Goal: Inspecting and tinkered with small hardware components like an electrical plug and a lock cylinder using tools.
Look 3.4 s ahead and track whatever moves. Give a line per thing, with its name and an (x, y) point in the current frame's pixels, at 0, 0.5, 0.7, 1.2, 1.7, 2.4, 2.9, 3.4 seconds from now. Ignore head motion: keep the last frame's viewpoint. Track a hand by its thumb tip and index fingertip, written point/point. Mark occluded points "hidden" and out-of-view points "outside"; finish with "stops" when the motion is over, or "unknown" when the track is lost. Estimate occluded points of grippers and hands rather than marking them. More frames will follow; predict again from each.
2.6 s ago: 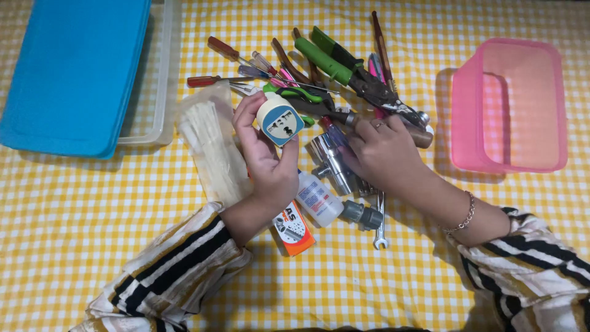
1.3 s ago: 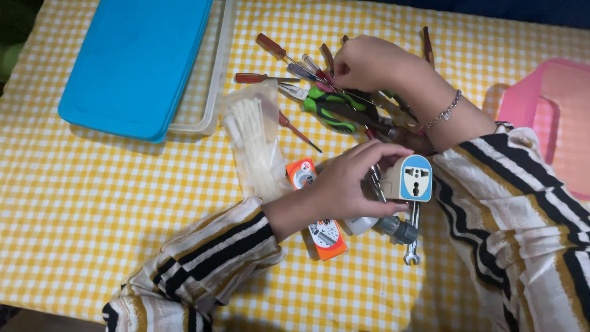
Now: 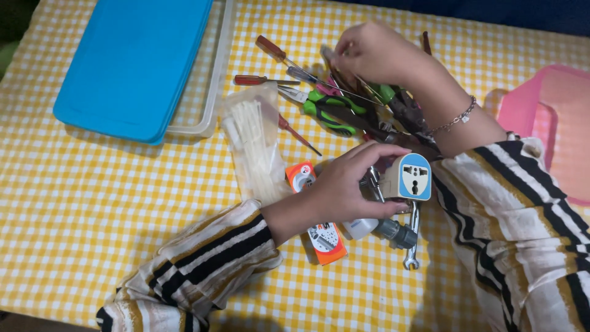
cream and blue plug adapter: (408, 177) (408, 178) (409, 179) (401, 161) (410, 171) (413, 179) stops
long screwdriver with dark blue handle: (329, 86) (329, 86) (331, 86) (413, 127) (529, 185) (524, 208) (507, 164) (516, 197)
left hand: (402, 211)/(408, 152) (403, 213)/(408, 153) (403, 215)/(410, 154) (401, 194)/(392, 135) (394, 196)/(401, 142) (399, 203)/(404, 150) stops
right hand: (335, 53)/(338, 51) (313, 68)/(308, 58) (309, 79)/(306, 70) (481, 29)/(462, 39) outside outside/(565, 223) (564, 162)/(567, 148) outside/(568, 215)

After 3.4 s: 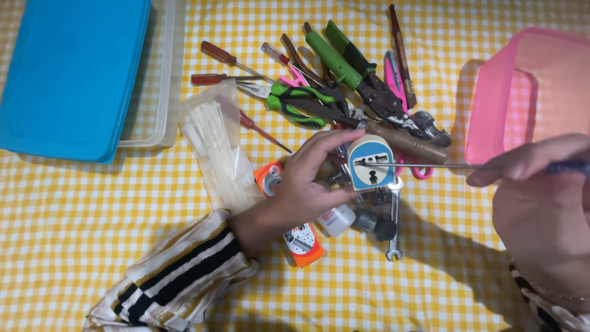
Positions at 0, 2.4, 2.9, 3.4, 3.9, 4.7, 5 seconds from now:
cream and blue plug adapter: (371, 163) (374, 165) (375, 153) (386, 147) (379, 151) (374, 152) (367, 148)
long screwdriver with dark blue handle: (479, 167) (509, 131) (436, 119) (361, 107) stops
left hand: (363, 189)/(358, 131) (375, 198)/(355, 109) (370, 190)/(344, 104) (355, 155)/(346, 115) (341, 149)/(340, 144) (358, 173)/(372, 123) (352, 167)/(370, 118)
right hand: (575, 168)/(529, 180) outside (392, 169)/(391, 130) (386, 170)/(405, 126) (376, 181)/(392, 128) (375, 174)/(399, 130) (375, 175)/(390, 136)

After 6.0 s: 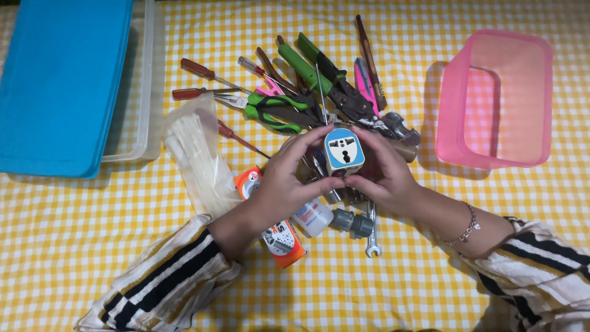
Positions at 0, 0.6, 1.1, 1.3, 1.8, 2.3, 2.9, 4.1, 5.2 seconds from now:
cream and blue plug adapter: (344, 150) (345, 160) (346, 169) (345, 179) (356, 155) (361, 153) (349, 158) (352, 149) (349, 150)
left hand: (342, 186)/(330, 126) (335, 189)/(332, 134) (345, 200)/(337, 141) (342, 211)/(337, 151) (343, 184)/(341, 130) (342, 174)/(330, 115) (343, 187)/(334, 126) (347, 191)/(343, 130) (345, 186)/(339, 124)
right hand: (346, 182)/(354, 128) (348, 183)/(354, 139) (353, 181)/(351, 144) (352, 190)/(350, 155) (362, 167)/(361, 119) (352, 182)/(368, 135) (357, 184)/(368, 126) (360, 168)/(369, 140) (360, 174)/(367, 138)

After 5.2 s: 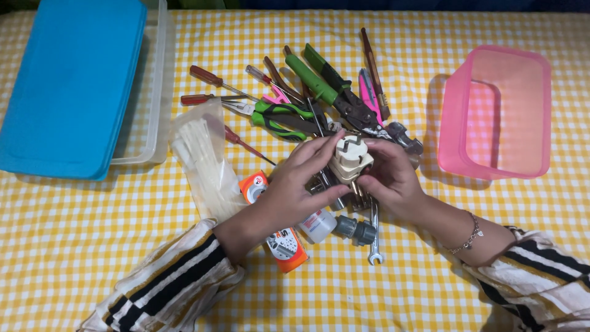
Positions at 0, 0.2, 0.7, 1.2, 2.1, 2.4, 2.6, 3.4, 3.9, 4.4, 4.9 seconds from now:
cream and blue plug adapter: (351, 157) (345, 163) (352, 161) (348, 167) (350, 171) (350, 171) (350, 169) (352, 170) (350, 166) stops
left hand: (347, 193)/(342, 132) (342, 187)/(344, 135) (340, 178)/(344, 139) (344, 197)/(346, 143) (339, 190)/(341, 144) (342, 195)/(342, 145) (345, 196)/(343, 143) (344, 194)/(341, 139) (345, 193)/(336, 141) (348, 195)/(342, 143) (342, 192)/(338, 143)
right hand: (361, 180)/(369, 145) (353, 187)/(363, 142) (372, 172)/(371, 151) (357, 181)/(363, 134) (352, 185)/(346, 151) (352, 188)/(348, 152) (353, 185)/(349, 150) (352, 188)/(348, 150) (351, 186)/(356, 148) (353, 185)/(355, 151) (353, 185)/(351, 150)

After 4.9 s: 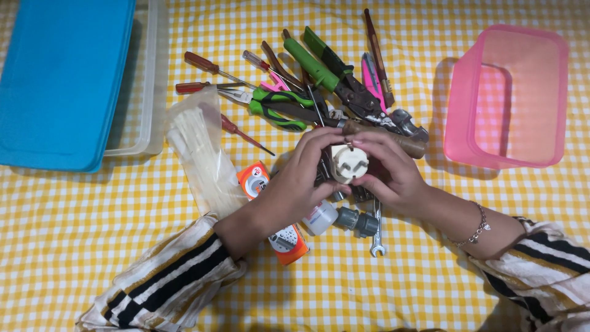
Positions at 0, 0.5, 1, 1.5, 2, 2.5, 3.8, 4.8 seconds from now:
cream and blue plug adapter: (348, 162) (348, 153) (352, 149) (347, 154) (349, 156) (346, 150) (518, 109) (492, 149)
left hand: (344, 187)/(340, 136) (348, 185)/(333, 114) (336, 168)/(334, 124) (335, 169)/(326, 124) (341, 182)/(342, 134) (337, 176)/(335, 121) (328, 166)/(332, 141) (251, 90)/(258, 73)
right hand: (355, 179)/(353, 143) (361, 167)/(358, 131) (368, 172)/(367, 139) (358, 178)/(362, 142) (356, 184)/(362, 141) (357, 177)/(368, 130) (500, 108)/(508, 81) (433, 128)/(442, 104)

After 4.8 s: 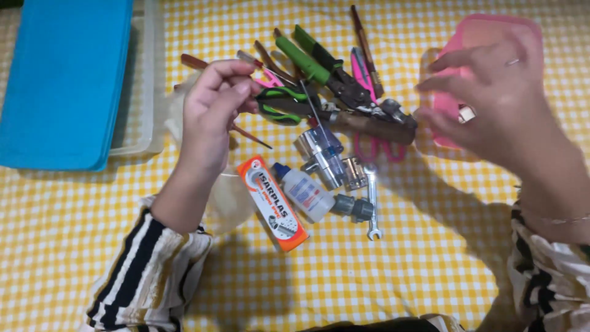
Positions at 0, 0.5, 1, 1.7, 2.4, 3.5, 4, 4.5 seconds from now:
chrome cylindrical valve fitting: (322, 160) (317, 167) (314, 142) (319, 139) (323, 163) (333, 172) (337, 179) (332, 179)
left hand: (242, 85)/(249, 69) (304, 146)/(304, 124) (320, 157)/(303, 125) (324, 156)/(317, 123) (313, 172)/(333, 151) (322, 175)/(336, 161) (324, 183)/(344, 166) (325, 181)/(340, 169)
right hand: (419, 115)/(426, 91) (323, 148)/(321, 136) (317, 162)/(315, 134) (334, 147)/(349, 120) (333, 162)/(317, 146) (318, 181)/(318, 146) (324, 179)/(323, 152) (340, 172)/(311, 152)

